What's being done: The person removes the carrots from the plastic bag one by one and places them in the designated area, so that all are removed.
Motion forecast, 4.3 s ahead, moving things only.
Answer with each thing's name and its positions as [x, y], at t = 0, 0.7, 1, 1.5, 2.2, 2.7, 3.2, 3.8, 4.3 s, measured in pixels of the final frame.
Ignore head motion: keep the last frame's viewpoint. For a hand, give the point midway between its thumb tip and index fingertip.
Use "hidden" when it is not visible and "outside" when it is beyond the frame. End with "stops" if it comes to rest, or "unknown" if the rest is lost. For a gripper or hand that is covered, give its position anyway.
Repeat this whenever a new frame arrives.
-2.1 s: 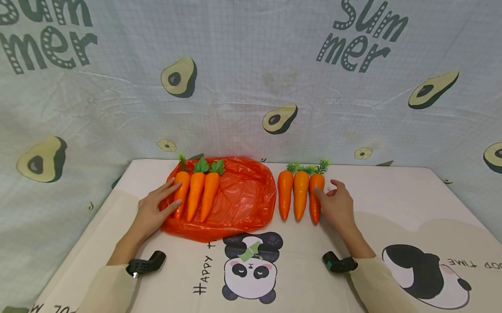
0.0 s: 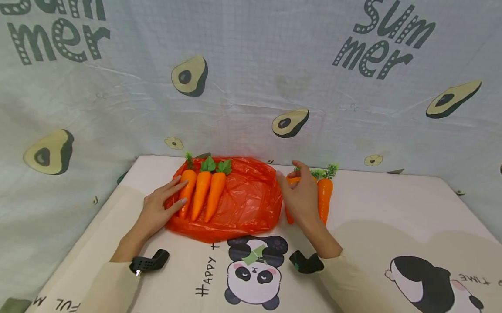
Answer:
orange toy carrot with broad leaves: [215, 194] [215, 193] [215, 191] [253, 180] [323, 180] [348, 182] [350, 185] [342, 200] [338, 204]
right hand: [281, 167] [214, 186] [215, 184] [254, 169] [325, 171] [351, 173] [353, 177] [345, 192] [339, 196]

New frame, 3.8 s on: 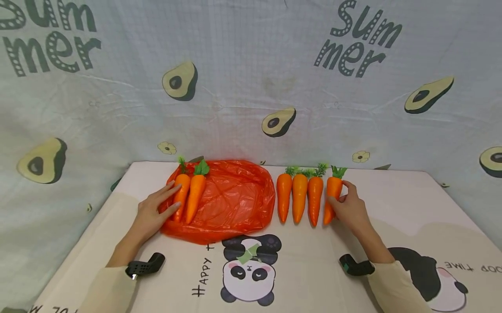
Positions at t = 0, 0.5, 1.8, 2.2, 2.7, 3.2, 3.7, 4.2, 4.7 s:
orange toy carrot with broad leaves: [195, 196] [195, 196] [195, 196] [195, 196] [195, 196] [195, 196] [195, 195] [195, 192] [223, 179]
right hand: [334, 190] [329, 193] [331, 190] [323, 177] [264, 177] [218, 185] [193, 194] [194, 189] [222, 172]

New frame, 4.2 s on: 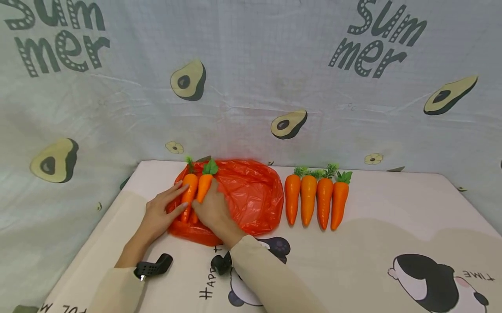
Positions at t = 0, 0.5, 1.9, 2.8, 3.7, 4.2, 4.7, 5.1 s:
orange toy carrot with broad leaves: [202, 193] [230, 180] [354, 175] [364, 187] [356, 202] stops
right hand: [201, 190] [230, 173] [357, 169] [367, 182] [356, 198] [355, 195] [359, 194] [365, 191]

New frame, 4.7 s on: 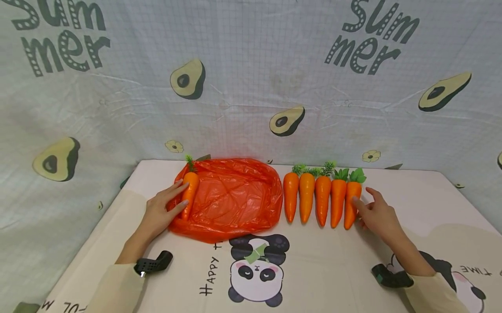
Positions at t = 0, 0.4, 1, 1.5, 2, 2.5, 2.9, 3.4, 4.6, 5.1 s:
right hand: [358, 194] [364, 191] [367, 185] [352, 171] [273, 172] [206, 188] [190, 195] [188, 196] [184, 194] [188, 191]

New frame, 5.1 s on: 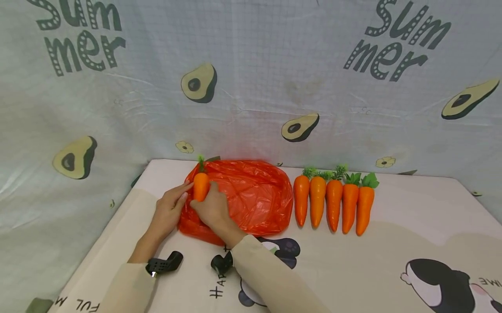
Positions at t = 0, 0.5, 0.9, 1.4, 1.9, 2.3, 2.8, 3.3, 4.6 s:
orange toy carrot with a thin sprig: [200, 191] [203, 192] [203, 192] [211, 187] [253, 174] [298, 171] [347, 177] [374, 186] [383, 207]
right hand: [198, 192] [200, 198] [199, 195] [210, 186] [254, 172] [299, 171] [348, 176] [376, 185] [385, 206]

